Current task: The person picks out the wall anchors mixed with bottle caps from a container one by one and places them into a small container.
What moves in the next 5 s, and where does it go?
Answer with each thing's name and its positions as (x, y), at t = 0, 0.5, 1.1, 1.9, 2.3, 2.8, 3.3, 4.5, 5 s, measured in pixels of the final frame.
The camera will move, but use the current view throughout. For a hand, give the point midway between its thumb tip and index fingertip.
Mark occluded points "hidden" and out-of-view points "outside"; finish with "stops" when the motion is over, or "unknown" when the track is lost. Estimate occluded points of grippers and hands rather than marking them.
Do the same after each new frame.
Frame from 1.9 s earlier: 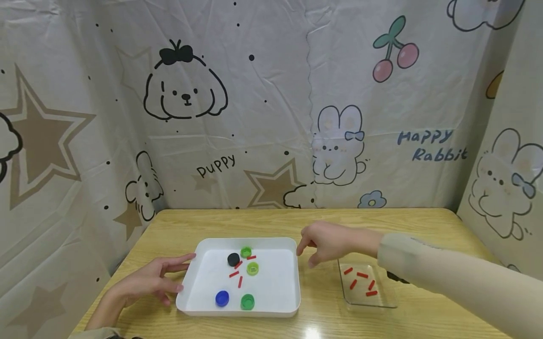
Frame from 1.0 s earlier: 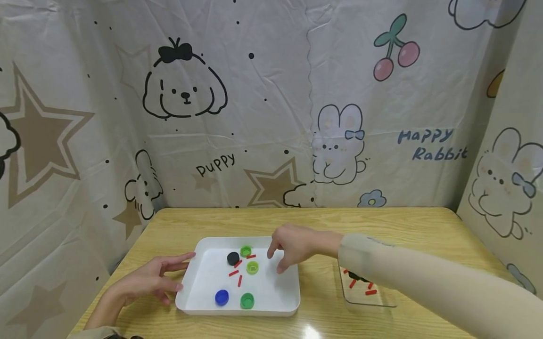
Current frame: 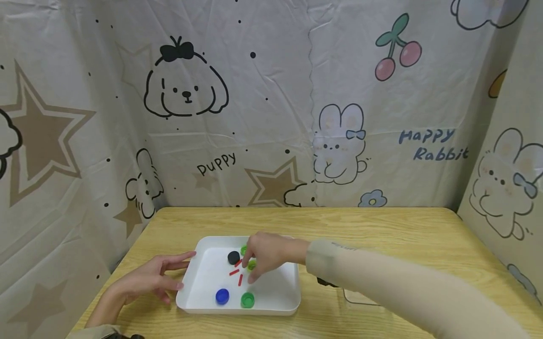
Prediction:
red wall anchor: (240, 280) (240, 280) (240, 280) (239, 281) (239, 281) (241, 281) (242, 281) (237, 292) (237, 292)
right hand: (246, 272) (244, 278) (244, 279) (240, 284) (240, 285) (243, 280) (242, 281) (239, 284) (239, 289)

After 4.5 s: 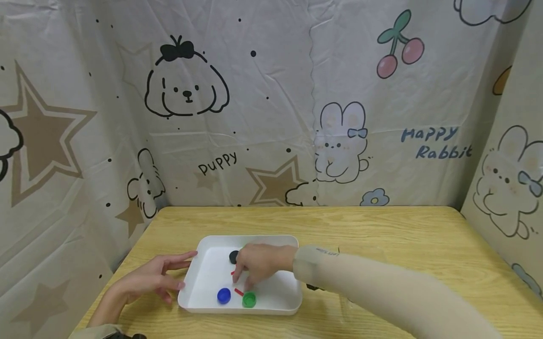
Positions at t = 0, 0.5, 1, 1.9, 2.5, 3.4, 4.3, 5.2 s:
red wall anchor: (239, 292) (239, 292) (240, 292) (248, 280) (260, 269) (293, 259) (329, 256) (358, 259)
right hand: (241, 283) (240, 288) (240, 289) (248, 279) (261, 268) (293, 259) (326, 256) (354, 258)

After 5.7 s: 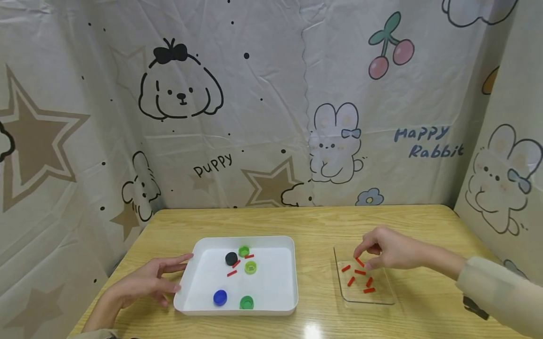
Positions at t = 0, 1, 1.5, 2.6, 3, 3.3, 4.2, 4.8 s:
red wall anchor: (360, 262) (353, 276) (353, 276) (353, 276) (353, 276) (353, 276) hidden hidden
right hand: (356, 261) (350, 263) (341, 258) (299, 251) (287, 249) (275, 250) (256, 254) (253, 256)

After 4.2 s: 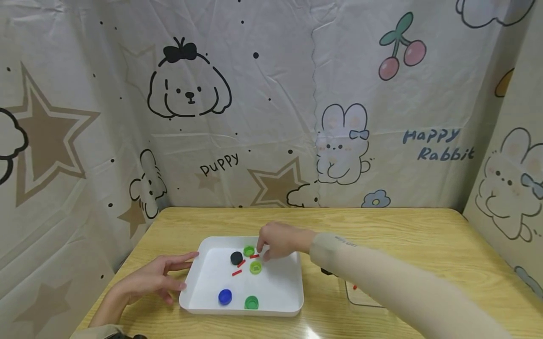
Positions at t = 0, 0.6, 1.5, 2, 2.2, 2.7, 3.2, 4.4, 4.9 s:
red wall anchor: (255, 256) (255, 256) (257, 258) (258, 257) (258, 257) (258, 258) (260, 258) (266, 254) (277, 252)
right hand: (261, 254) (258, 256) (259, 254) (261, 255) (261, 254) (262, 255) (265, 254) (270, 254) (281, 254)

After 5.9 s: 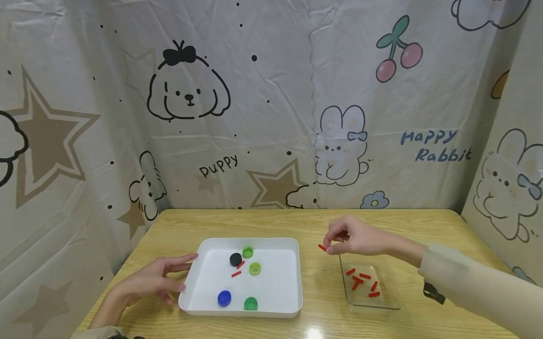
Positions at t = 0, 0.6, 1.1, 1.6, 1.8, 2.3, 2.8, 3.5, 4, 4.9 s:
red wall anchor: (322, 248) (351, 251) (362, 256) (365, 260) (365, 261) (358, 277) (358, 277) (358, 277) (358, 277) hidden
right hand: (325, 250) (353, 254) (363, 258) (366, 262) (365, 262) (363, 258) (346, 258) (300, 256) (282, 258) (247, 261)

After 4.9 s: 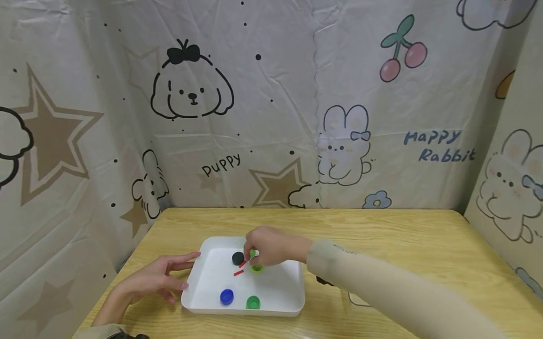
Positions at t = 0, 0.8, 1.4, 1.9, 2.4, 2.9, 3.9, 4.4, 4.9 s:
right hand: (250, 260) (240, 266) (238, 266) (240, 271) (243, 272) (236, 273) (239, 274) (239, 271) (244, 274)

